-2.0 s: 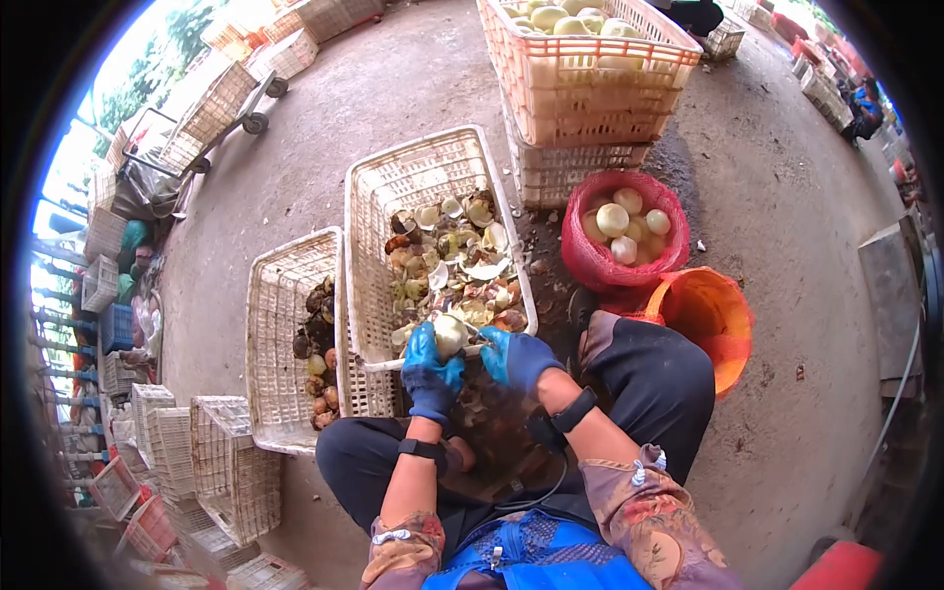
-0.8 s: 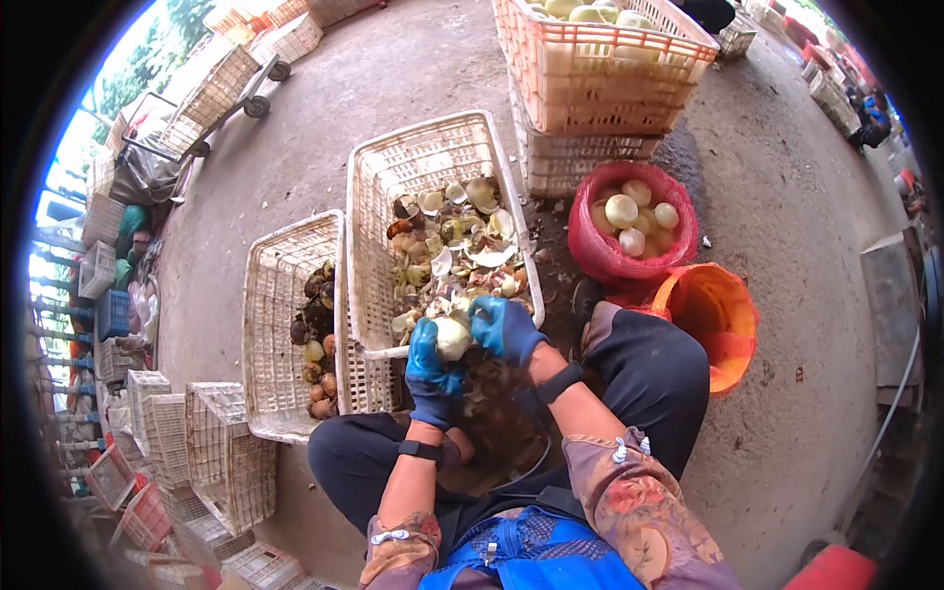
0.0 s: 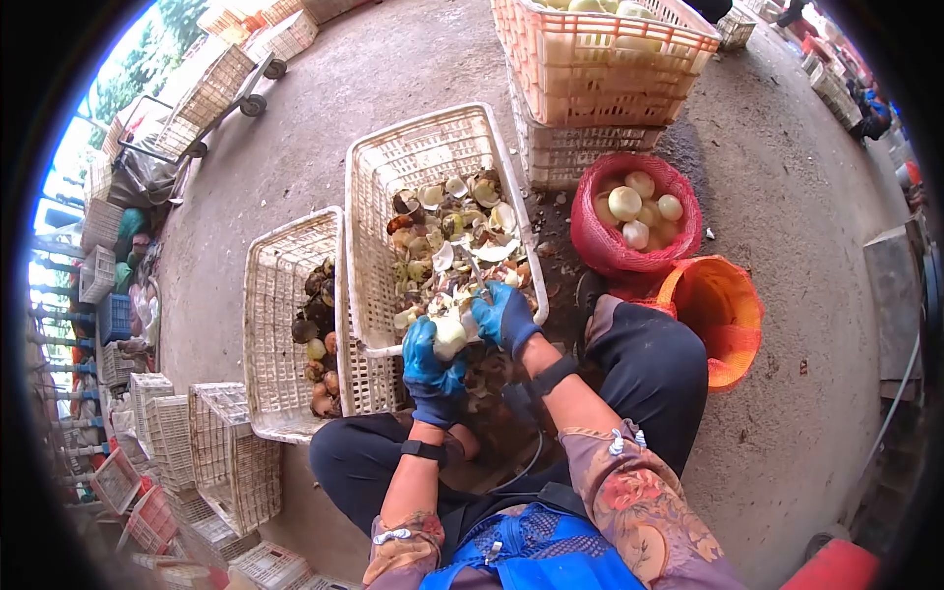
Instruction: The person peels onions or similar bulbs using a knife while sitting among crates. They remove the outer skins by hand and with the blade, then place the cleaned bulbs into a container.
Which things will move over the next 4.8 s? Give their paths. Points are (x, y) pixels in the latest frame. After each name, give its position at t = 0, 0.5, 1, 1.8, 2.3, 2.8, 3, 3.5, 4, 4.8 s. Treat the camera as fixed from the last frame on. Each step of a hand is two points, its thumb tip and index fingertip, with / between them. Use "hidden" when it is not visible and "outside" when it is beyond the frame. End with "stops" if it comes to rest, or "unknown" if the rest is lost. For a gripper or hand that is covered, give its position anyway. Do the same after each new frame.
pale peeled onion: (448, 335) (430, 333) (432, 351) (435, 349) (425, 338) (423, 334) (432, 337) (435, 345) (442, 353) (460, 354)
small curved knife: (479, 282) (451, 281) (462, 269) (494, 284) (453, 311) (452, 321) (448, 329) (455, 330) (454, 340) (476, 344)
left hand: (461, 350)/(432, 323) (443, 340)/(419, 319) (416, 354)/(422, 323) (425, 361)/(425, 318) (403, 334)/(425, 319) (437, 342)/(392, 312) (447, 352)/(411, 318) (453, 357)/(416, 331) (454, 364)/(426, 340) (468, 367)/(442, 343)
right hand: (469, 303)/(475, 300) (452, 312)/(451, 309) (459, 303)/(453, 300) (484, 294)/(486, 278) (448, 341)/(441, 314) (454, 343)/(456, 334) (450, 351)/(450, 356) (457, 347)/(461, 363) (459, 359)/(459, 358) (483, 365)/(486, 363)

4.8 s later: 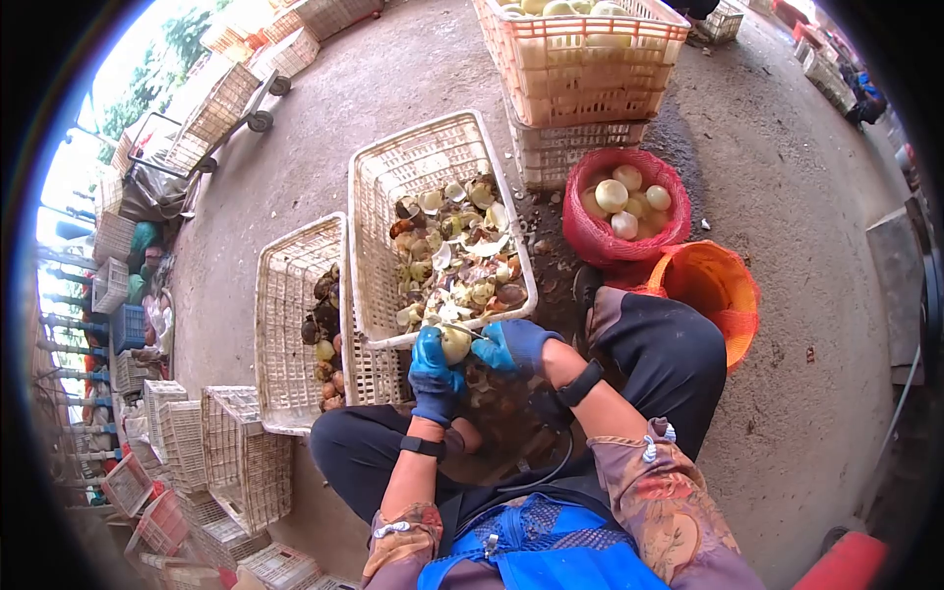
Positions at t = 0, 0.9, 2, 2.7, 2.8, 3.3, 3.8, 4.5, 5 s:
pale peeled onion: (453, 342) (448, 341) (453, 335) (452, 337) (452, 338) (437, 334) (434, 333) (443, 333) (442, 338)
small curved knife: (466, 330) (464, 329) (482, 344) (492, 320) (489, 313) (474, 283) (466, 316) (463, 344) (462, 335)
left hand: (461, 354)/(436, 330) (459, 351)/(434, 325) (465, 351)/(435, 320) (461, 358)/(435, 324) (461, 354)/(435, 324) (456, 350)/(427, 319) (452, 344)/(417, 321) (454, 348)/(425, 320) (454, 350)/(424, 323)
right hand: (472, 349)/(477, 349) (466, 348)/(472, 350) (494, 359)/(507, 356) (501, 339)/(510, 341) (492, 335)/(504, 337) (463, 318)/(457, 315) (469, 335)/(469, 313) (496, 348)/(480, 326) (475, 347)/(474, 336)

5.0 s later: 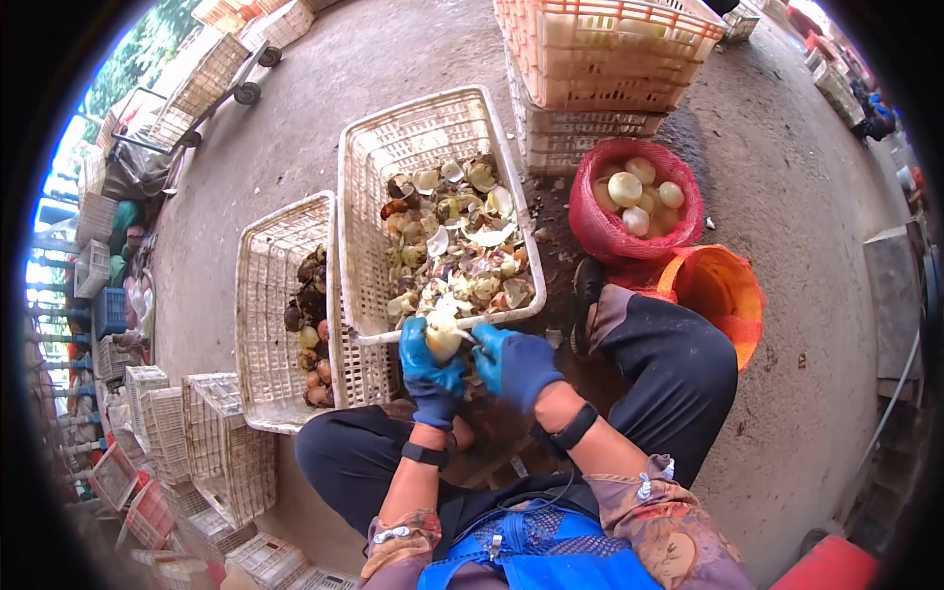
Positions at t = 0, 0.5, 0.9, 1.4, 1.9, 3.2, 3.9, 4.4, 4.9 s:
pale peeled onion: (443, 338) (440, 335) (445, 334) (406, 333) (427, 358) (439, 375) (449, 356) (450, 357) (445, 375)
small curved knife: (466, 336) (476, 287) (458, 292) (488, 270) (432, 321) (439, 318) (455, 311) (459, 293) (482, 221)
left hand: (455, 351)/(424, 321) (458, 348)/(423, 321) (462, 349)/(428, 321) (409, 355)/(400, 310) (398, 354)/(419, 328) (442, 363)/(446, 352) (453, 356)/(458, 335) (434, 365)/(452, 329) (419, 374)/(443, 339)
right hand: (481, 350)/(478, 337) (471, 320)/(471, 315) (466, 322)/(471, 310) (481, 297)/(489, 279) (450, 361)/(432, 333) (454, 353)/(443, 346) (466, 341)/(457, 315) (461, 337)/(455, 308) (467, 264)/(466, 239)

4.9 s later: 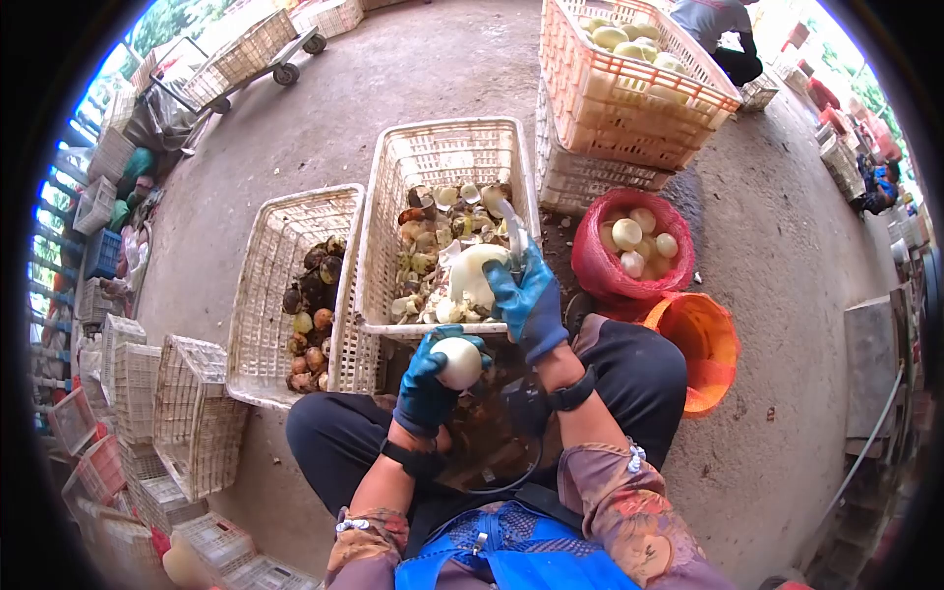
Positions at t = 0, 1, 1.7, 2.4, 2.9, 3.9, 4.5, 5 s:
pale peeled onion: (456, 363) (459, 351) (434, 344) (440, 359) (422, 358) (427, 344) (442, 348) (429, 348)
small curved knife: (515, 233) (480, 287) (450, 355) (464, 330) (453, 339) (453, 336) (462, 360) (484, 320)
left hand: (435, 356)/(457, 332) (429, 341)/(455, 329) (415, 350)/(429, 329) (419, 360)/(432, 334) (390, 360)/(420, 333) (414, 350)/(431, 315) (440, 360)/(442, 330) (416, 352)/(434, 324)
right hand: (496, 266)/(497, 246) (473, 316)/(476, 316) (474, 362)/(466, 345) (472, 338)/(466, 329) (469, 345)/(464, 326) (449, 361)/(454, 324) (488, 353)/(483, 341) (507, 324)/(502, 313)

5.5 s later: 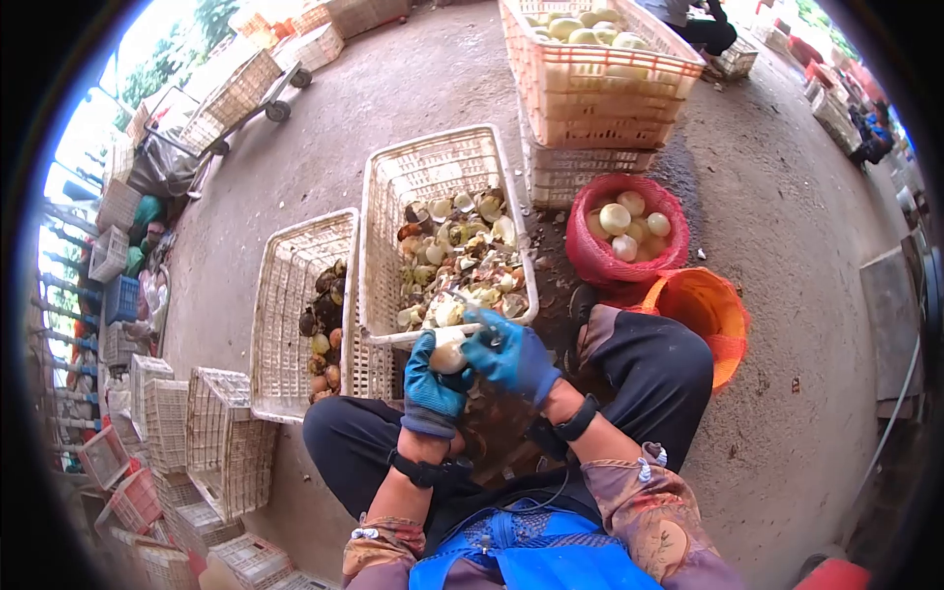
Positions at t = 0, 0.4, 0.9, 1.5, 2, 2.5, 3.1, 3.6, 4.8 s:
pale peeled onion: (448, 350) (503, 297) (627, 242) (654, 247) stops
small curved knife: (466, 330) (566, 269) (730, 254) (534, 266) (464, 287) (465, 282) (470, 293) (458, 287) (437, 353)
dirty brown-skinned onion: hidden hidden hidden hidden (338, 291) (338, 291) (339, 289) (326, 285) (411, 350)
left hand: (421, 340)/(443, 331) (506, 273)/(533, 274) (624, 220)/(639, 231) (187, 312)/(205, 302) (276, 354)/(280, 358) (324, 316)/(315, 308) (355, 297)/(340, 276) (316, 282)/(321, 278) (390, 354)/(394, 343)
right hand: (472, 344)/(469, 320) (563, 284)/(565, 268) (688, 260)/(687, 240) (530, 315)/(523, 266) (455, 321)/(457, 291) (456, 322)/(463, 302) (459, 326)/(466, 307) (450, 320)/(455, 299) (437, 366)/(442, 357)

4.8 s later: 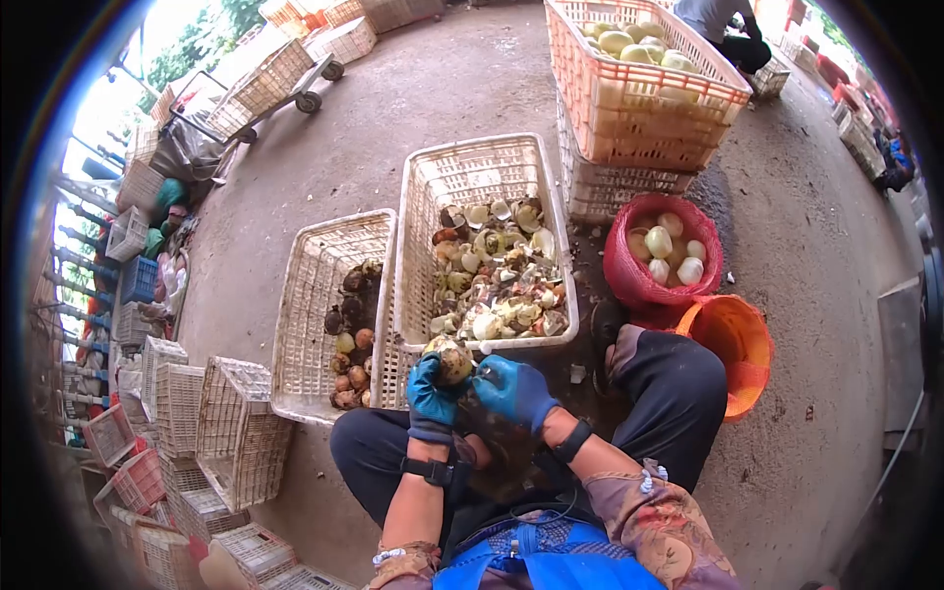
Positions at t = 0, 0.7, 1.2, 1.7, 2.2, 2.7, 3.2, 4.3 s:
small curved knife: (478, 369) (468, 369) (471, 366) (479, 358) (481, 320) (513, 313) (526, 289) (478, 362)
dirty brown-skinned onion: (448, 361) (455, 365) (459, 362) (459, 361) (445, 362) (456, 365) (489, 331) (450, 353)
left hand: (426, 365)/(431, 353) (432, 356)/(442, 351) (430, 354)/(439, 350) (432, 350)/(437, 344) (414, 361)/(432, 347) (422, 364)/(442, 343) (491, 344)/(442, 293) (446, 350)/(436, 337)
right hand: (478, 382)/(483, 372) (482, 381)/(487, 370) (480, 381)/(488, 369) (486, 372)/(489, 365) (471, 349)/(470, 359) (500, 320)/(505, 317) (510, 315)/(489, 314) (482, 376)/(486, 373)

